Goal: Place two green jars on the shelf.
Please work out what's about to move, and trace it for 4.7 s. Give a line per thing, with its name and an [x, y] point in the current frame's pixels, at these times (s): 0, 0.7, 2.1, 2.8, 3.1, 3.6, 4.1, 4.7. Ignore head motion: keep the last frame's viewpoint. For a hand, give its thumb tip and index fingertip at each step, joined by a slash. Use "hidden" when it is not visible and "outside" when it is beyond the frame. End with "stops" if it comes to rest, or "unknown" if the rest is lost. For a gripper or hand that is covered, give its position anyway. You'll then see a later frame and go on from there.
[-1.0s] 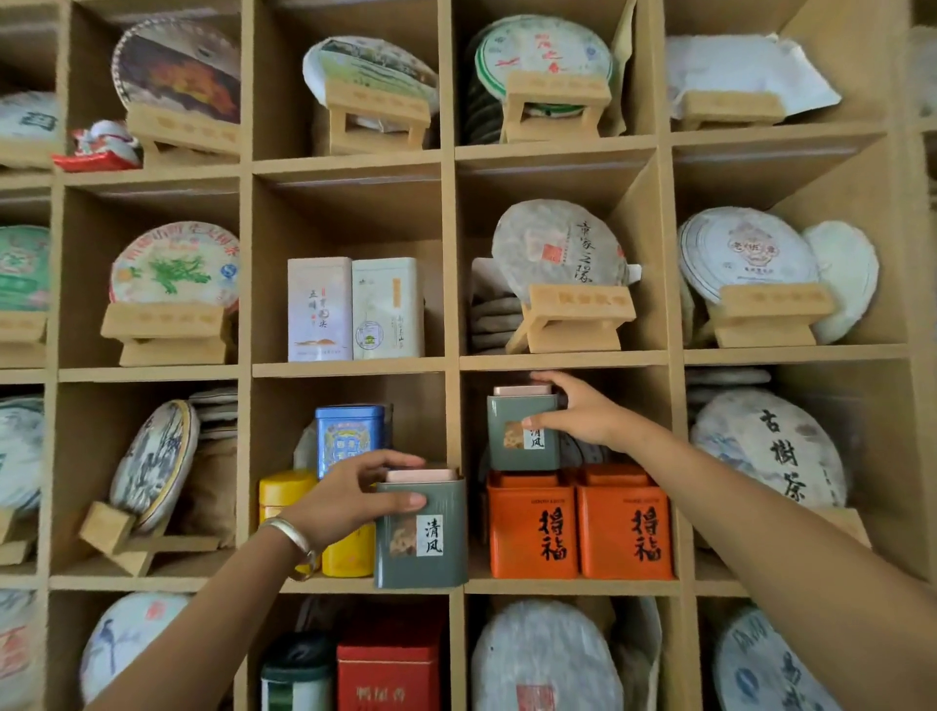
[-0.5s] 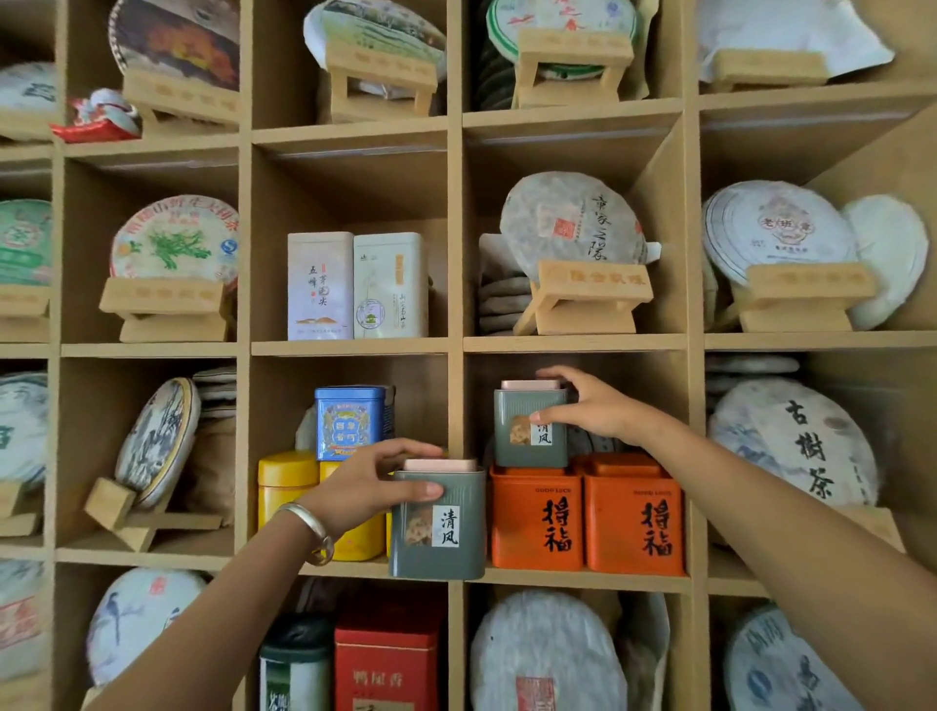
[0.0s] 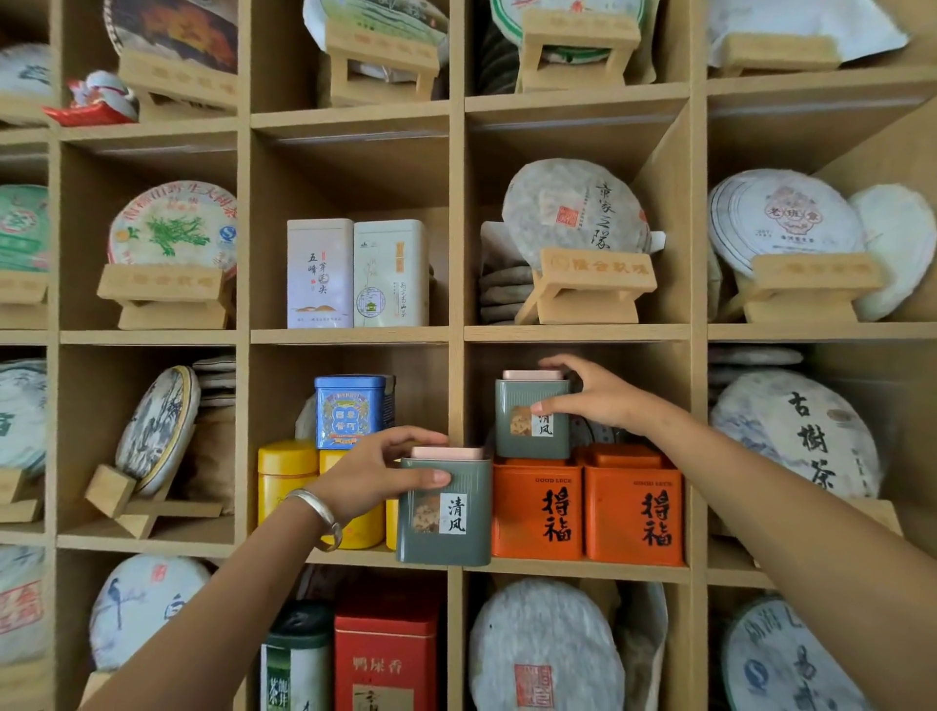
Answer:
green tea tin with pink lid: [444, 507] [450, 505] [630, 411] [636, 418] stops
left hand: [446, 476]/[450, 442] [450, 476]/[453, 440] [612, 434]/[598, 397] [618, 440]/[597, 403] [621, 441]/[594, 408] [608, 455]/[597, 441] [607, 450]/[593, 438] [546, 439]/[522, 402]
right hand: [532, 409]/[536, 362] [535, 392]/[560, 356] [633, 418]/[646, 385] [640, 426]/[678, 398] [653, 440]/[684, 401] [657, 442]/[684, 460] [654, 436]/[673, 448] [649, 425]/[664, 414]

